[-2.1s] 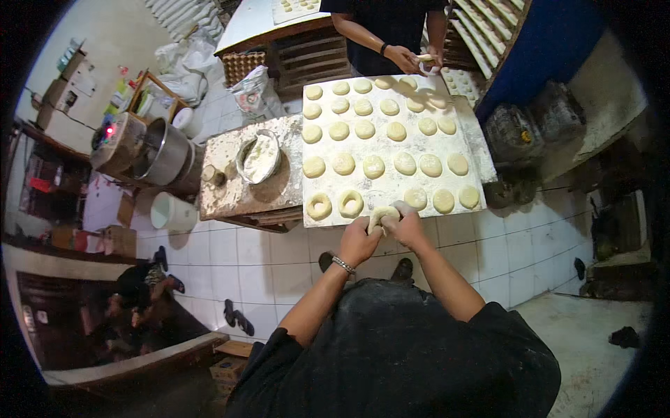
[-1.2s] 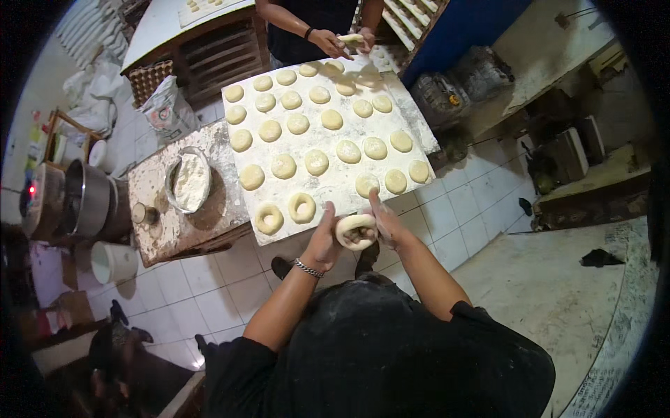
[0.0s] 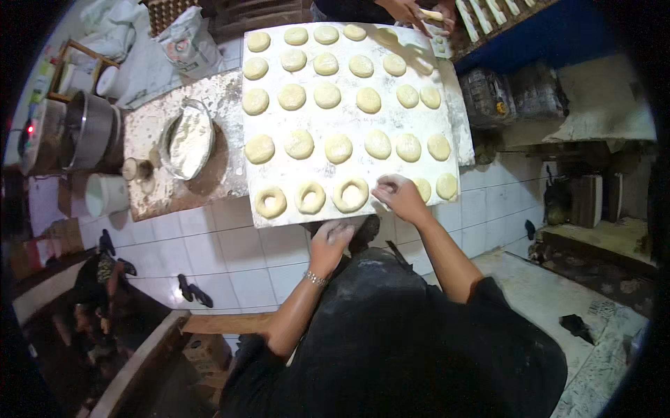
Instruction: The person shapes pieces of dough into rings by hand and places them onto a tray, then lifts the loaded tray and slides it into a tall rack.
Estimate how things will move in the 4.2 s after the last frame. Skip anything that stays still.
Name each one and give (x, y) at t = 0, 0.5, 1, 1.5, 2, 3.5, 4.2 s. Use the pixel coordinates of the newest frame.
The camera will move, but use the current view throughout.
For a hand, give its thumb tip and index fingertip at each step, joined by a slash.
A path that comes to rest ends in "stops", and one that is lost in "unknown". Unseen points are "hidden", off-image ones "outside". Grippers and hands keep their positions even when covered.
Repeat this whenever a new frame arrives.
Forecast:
pale dough piece: (388, 190) (387, 190) (405, 212) (388, 217) (373, 249) (377, 188) (381, 191)
pale dough piece: (421, 189) (421, 189) (421, 189) (421, 189) (421, 189) (419, 196) (426, 232)
left hand: (346, 228)/(341, 223) (358, 215)/(353, 198) (396, 218)/(387, 205) (361, 204)/(379, 202) (341, 217)/(377, 239) (389, 205)/(377, 192) (424, 239)/(416, 234)
right hand: (372, 193)/(378, 185) (389, 198)/(389, 182) (407, 216)/(396, 200) (388, 228)/(382, 209) (381, 258)/(373, 251) (423, 201)/(423, 188) (427, 233)/(414, 217)

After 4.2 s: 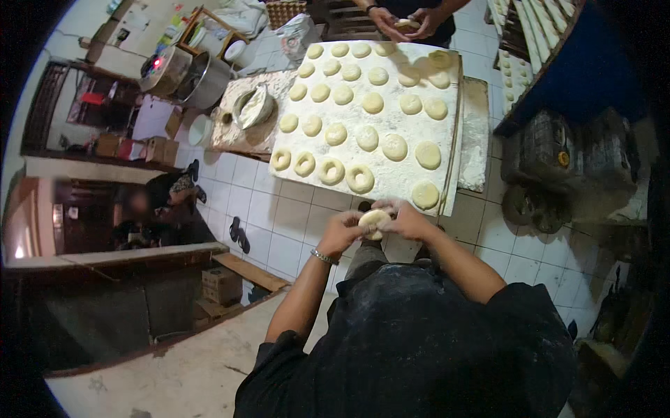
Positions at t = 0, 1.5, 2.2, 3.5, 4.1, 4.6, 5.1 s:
pale dough piece: (374, 223) (400, 200) (397, 189) (390, 185) stops
pale dough piece: (425, 195) hidden (428, 199) (377, 204) (386, 214) (387, 252) (421, 196)
left hand: (368, 228)/(367, 223) (386, 203)/(388, 200) (402, 192)/(391, 187) (372, 196)/(384, 200) (372, 215)/(396, 223) (361, 224)/(386, 242) (414, 202)/(406, 203)
right hand: (379, 227)/(374, 208) (399, 195)/(404, 185) (432, 202)/(431, 190) (383, 209)/(386, 196) (380, 224)/(377, 225) (383, 259)/(392, 255) (428, 193)/(430, 187)

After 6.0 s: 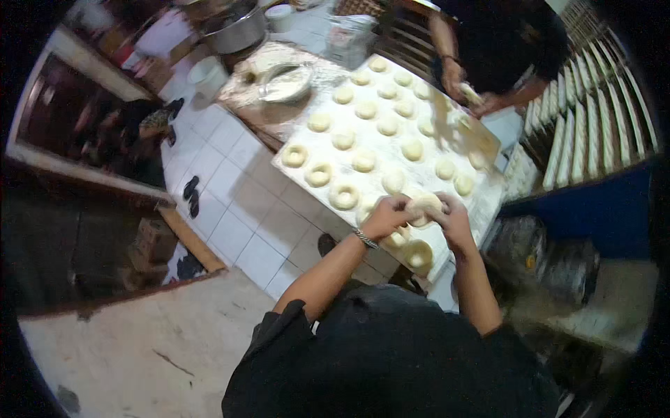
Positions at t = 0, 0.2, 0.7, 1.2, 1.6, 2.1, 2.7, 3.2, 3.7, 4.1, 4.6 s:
pale dough piece: (424, 207) (401, 211) (386, 214) (433, 272) (452, 281) (448, 245) (438, 223) (443, 216) stops
pale dough piece: (412, 197) (412, 197) (412, 197) (412, 197) (412, 197) (412, 197) (412, 197) (427, 218) (390, 259) (345, 247) (347, 239)
left hand: (414, 216)/(410, 208) (387, 219)/(385, 213) (379, 210)/(388, 215) (419, 243)/(435, 266) (440, 255)/(444, 276) (444, 218)/(443, 241) (410, 222)/(409, 214) (420, 215)/(417, 208) (387, 264)/(383, 255) (342, 250)/(341, 239) (325, 223)/(343, 241)
right hand: (423, 208)/(425, 198) (395, 221)/(396, 205) (379, 225)/(381, 210) (437, 273)/(433, 271) (451, 294)/(445, 284) (452, 259)/(450, 253) (445, 230)/(454, 229) (431, 224)/(435, 209) (392, 266)/(392, 246) (347, 256)/(351, 244) (343, 249)/(344, 236)

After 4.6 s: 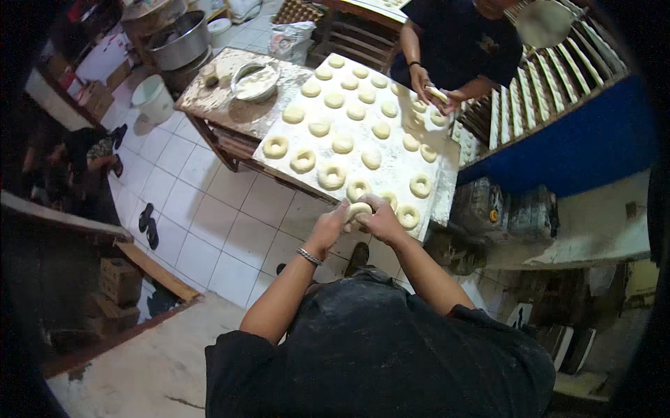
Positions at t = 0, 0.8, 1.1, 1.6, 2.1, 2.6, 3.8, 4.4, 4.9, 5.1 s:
pale dough piece: (358, 212) (416, 211) (411, 187) (396, 179) (395, 173) stops
pale dough piece: (372, 158) (372, 158) (372, 158) (374, 161) (376, 182) (333, 224) (351, 239) (387, 220) (388, 186) (384, 176)
left hand: (337, 200)/(351, 217) (410, 210)/(409, 211) (401, 186)/(397, 189) (373, 158)/(370, 153) (370, 180)/(365, 173) (329, 223)/(325, 216) (353, 207)/(354, 235) (390, 206)/(380, 219) (379, 164)/(372, 187) (376, 161)/(369, 180)
right hand: (354, 224)/(350, 214) (419, 210)/(411, 207) (413, 193)/(410, 191) (398, 181)/(404, 175) (388, 189)/(390, 185) (335, 230)/(334, 219) (364, 211)/(351, 238) (395, 200)/(377, 218) (401, 174)/(380, 185) (372, 175)/(370, 182)

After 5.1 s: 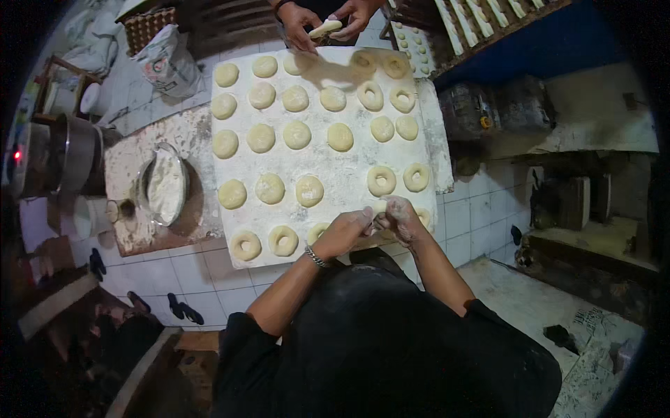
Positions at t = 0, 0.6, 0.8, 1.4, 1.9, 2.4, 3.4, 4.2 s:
pale dough piece: (379, 212) (348, 184) stops
pale dough piece: (309, 190) (309, 190) (309, 190) (314, 198) (253, 281) (203, 278) (362, 289) (315, 225)
left hand: (362, 204)/(364, 223) (341, 201)/(330, 196) (326, 216)/(313, 209) (319, 211)/(303, 204) (253, 288)/(246, 279) (191, 291)/(204, 288) (346, 273)/(365, 280) (314, 229)/(315, 223)
right hand: (365, 217)/(365, 218) (360, 183)/(361, 166) (356, 183)/(358, 164) (358, 191)/(356, 171) (259, 287)/(250, 279) (210, 285)/(205, 278) (368, 273)/(363, 279) (323, 221)/(321, 221)

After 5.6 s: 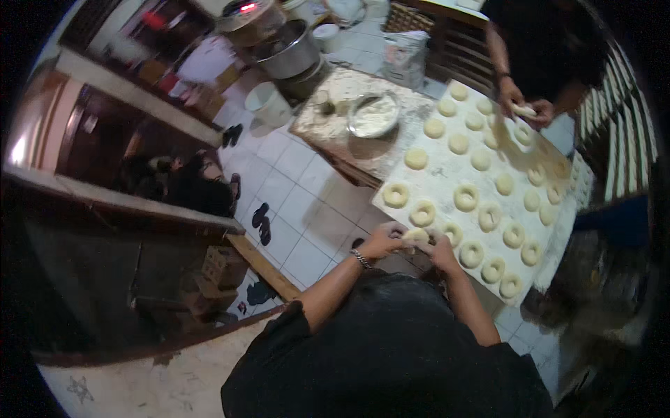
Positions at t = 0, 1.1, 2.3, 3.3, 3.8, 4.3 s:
pale dough piece: (416, 237) (397, 249) (443, 216) (444, 181) stops
pale dough piece: (416, 158) (416, 158) (416, 158) (416, 161) (433, 221) (391, 224)
left hand: (407, 244)/(404, 235) (401, 217)/(410, 238) (437, 205)/(439, 205) (413, 170)/(408, 162) (425, 222)/(424, 211) (382, 225)/(384, 216)
right hand: (410, 244)/(414, 235) (413, 231)/(393, 245) (449, 222)/(449, 223) (452, 200)/(461, 203) (433, 227)/(434, 217) (387, 232)/(394, 223)

